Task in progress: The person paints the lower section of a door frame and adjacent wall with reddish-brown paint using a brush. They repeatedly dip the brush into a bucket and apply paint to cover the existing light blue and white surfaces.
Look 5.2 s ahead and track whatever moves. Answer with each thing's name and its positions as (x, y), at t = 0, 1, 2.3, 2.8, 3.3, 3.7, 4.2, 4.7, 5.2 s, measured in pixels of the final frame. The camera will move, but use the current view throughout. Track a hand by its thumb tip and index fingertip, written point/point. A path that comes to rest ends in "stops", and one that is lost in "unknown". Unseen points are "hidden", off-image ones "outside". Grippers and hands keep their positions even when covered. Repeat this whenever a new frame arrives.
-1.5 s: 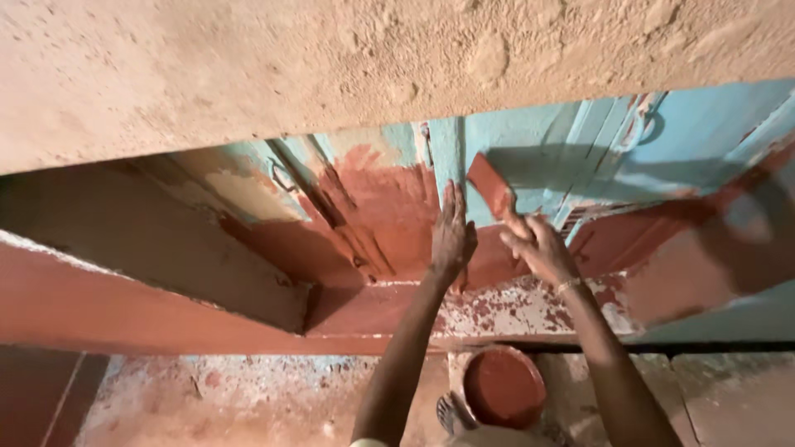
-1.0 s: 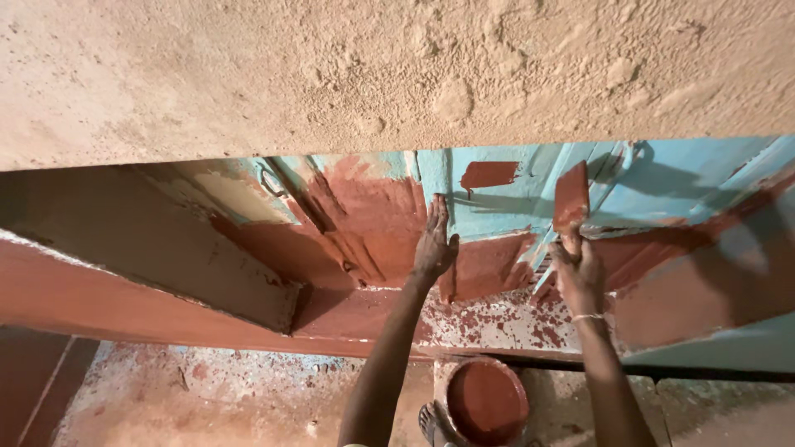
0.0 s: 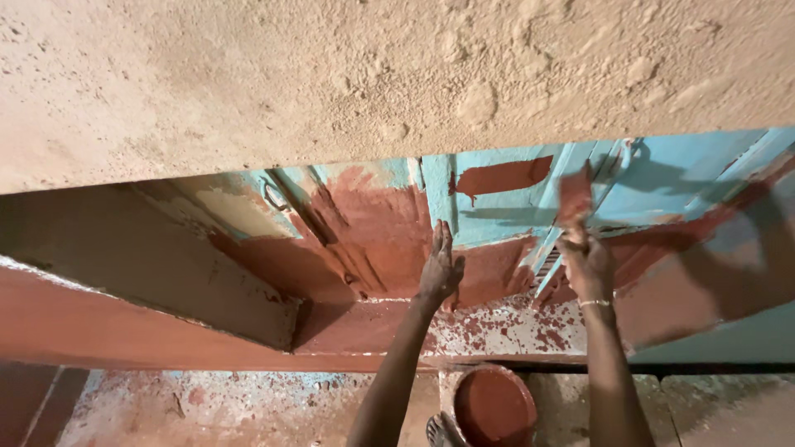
paint brush with wooden handle: (574, 215) (551, 217) (500, 228) (513, 225) (519, 227) (482, 232) (521, 234) (526, 230) (470, 240)
left hand: (462, 258)/(442, 221) (454, 278)/(434, 244) (477, 283)/(463, 250) (485, 316)/(463, 287) (464, 297)/(444, 264) (461, 291)/(456, 255) (454, 305)/(438, 272) (464, 295)/(456, 256) (462, 299)/(455, 261)
right hand: (560, 241)/(564, 247) (543, 250)/(549, 254) (491, 252)/(491, 256) (513, 255)/(521, 252) (506, 250)/(509, 259) (485, 265)/(493, 264) (507, 254)/(511, 256) (524, 262)/(532, 260) (474, 271)/(479, 261)

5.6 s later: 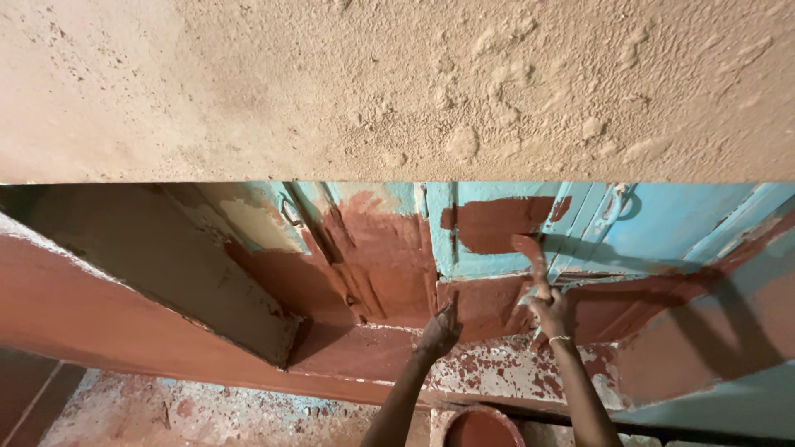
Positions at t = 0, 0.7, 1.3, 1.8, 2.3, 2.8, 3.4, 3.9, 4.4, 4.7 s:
paint brush with wooden handle: (535, 262) (471, 271) (467, 268) (479, 243) (468, 295) (486, 230) (466, 300) (556, 281) (488, 279) (533, 287)
left hand: (464, 320)/(456, 280) (474, 325)/(464, 293) (470, 319)/(457, 285) (454, 320)/(457, 284) (447, 314)/(441, 286) (458, 305)/(456, 279) (458, 312)/(453, 280) (450, 316)/(442, 290) (462, 325)/(460, 295) (457, 324)/(448, 299)
right hand: (525, 291)/(533, 289) (478, 308)/(485, 309) (470, 298)/(477, 292) (478, 274)/(484, 275) (475, 312)/(478, 311) (477, 262)/(486, 256) (470, 323)/(478, 327) (536, 287)/(526, 303) (492, 304)/(493, 303) (515, 299)/(520, 300)

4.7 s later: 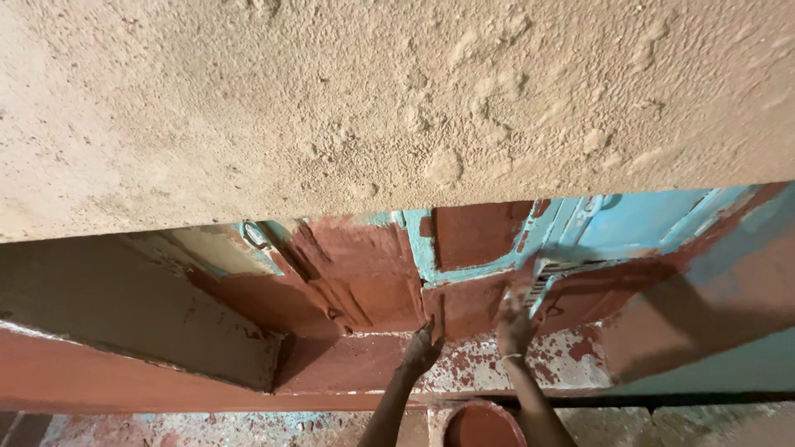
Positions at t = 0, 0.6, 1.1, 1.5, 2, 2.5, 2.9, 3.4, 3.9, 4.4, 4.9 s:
paint brush with wooden handle: (520, 286) (524, 275) (440, 294) (465, 241) (450, 324) (441, 259) (441, 266) (442, 324) (428, 242) (429, 237) (441, 322)
left hand: (446, 332)/(435, 307) (452, 342)/(442, 300) (454, 339)/(450, 307) (443, 307)/(431, 278) (436, 340)/(424, 314) (424, 327)/(415, 297) (421, 317)/(415, 289) (419, 324)/(411, 298) (414, 319)/(403, 292) (409, 331)/(396, 304) (411, 335)/(397, 309)
right hand: (503, 300)/(508, 299) (519, 294)/(517, 304) (454, 322)/(458, 323) (472, 276)/(475, 279) (454, 339)/(458, 344) (445, 300)/(451, 292) (442, 292)/(450, 296) (439, 335)/(444, 336) (430, 290)/(435, 267) (431, 276)/(439, 279) (442, 332)/(447, 335)

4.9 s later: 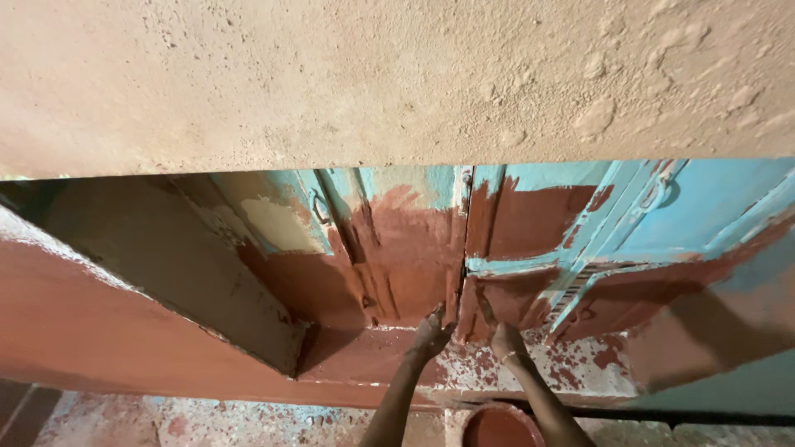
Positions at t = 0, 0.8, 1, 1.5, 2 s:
paint brush with wooden handle: (487, 309) (560, 302) (478, 282) (557, 296) (491, 288)
left hand: (460, 318)/(445, 294) (468, 330)/(458, 304) (479, 332)/(470, 309) (484, 326)/(486, 311) (484, 340)/(479, 318)
right hand: (489, 318)/(492, 322) (562, 284)/(555, 294) (475, 285)/(476, 301) (544, 289)/(540, 288) (489, 304)/(491, 298)

